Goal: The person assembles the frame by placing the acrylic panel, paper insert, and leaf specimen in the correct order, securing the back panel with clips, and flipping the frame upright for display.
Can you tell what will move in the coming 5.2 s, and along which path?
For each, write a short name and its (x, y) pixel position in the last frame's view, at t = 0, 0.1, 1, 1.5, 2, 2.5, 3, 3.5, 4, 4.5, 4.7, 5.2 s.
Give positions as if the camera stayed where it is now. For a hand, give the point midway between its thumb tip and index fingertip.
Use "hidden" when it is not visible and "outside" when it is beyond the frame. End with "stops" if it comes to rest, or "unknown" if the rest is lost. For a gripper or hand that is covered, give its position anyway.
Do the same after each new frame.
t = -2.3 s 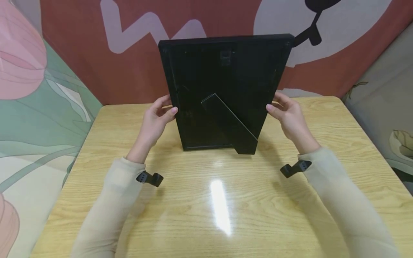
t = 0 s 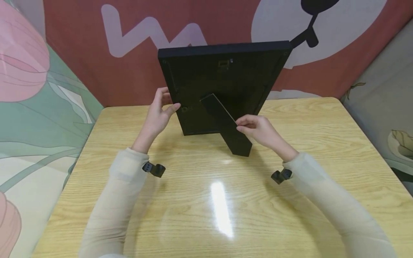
black picture frame with leaves: (220, 96) (220, 97) (225, 103) (229, 107) (232, 113) (234, 114) (233, 113) (234, 112) (237, 112) stops
left hand: (178, 96) (179, 96) (183, 104) (187, 111) (187, 118) (184, 121) (187, 121) (188, 121) (196, 128) (217, 135) (213, 134) (204, 132)
right hand: (239, 127) (238, 128) (237, 143) (234, 153) (233, 158) (261, 145) (311, 100) (304, 101) (304, 93) (293, 80) (295, 82) (292, 94)

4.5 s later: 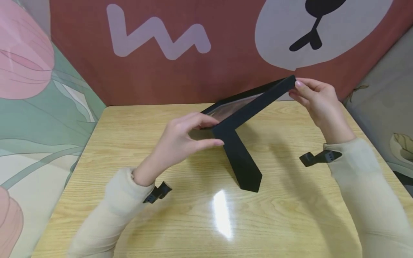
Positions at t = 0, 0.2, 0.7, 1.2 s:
left hand: (221, 136) (217, 135) (207, 133) unknown
right hand: (297, 82) (299, 84) (296, 96) unknown

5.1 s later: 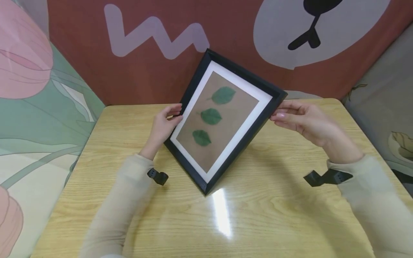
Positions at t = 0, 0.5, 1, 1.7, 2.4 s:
left hand: (185, 111) (178, 113) (178, 113) (179, 121) unknown
right hand: (279, 113) (275, 112) (272, 111) (280, 102) unknown

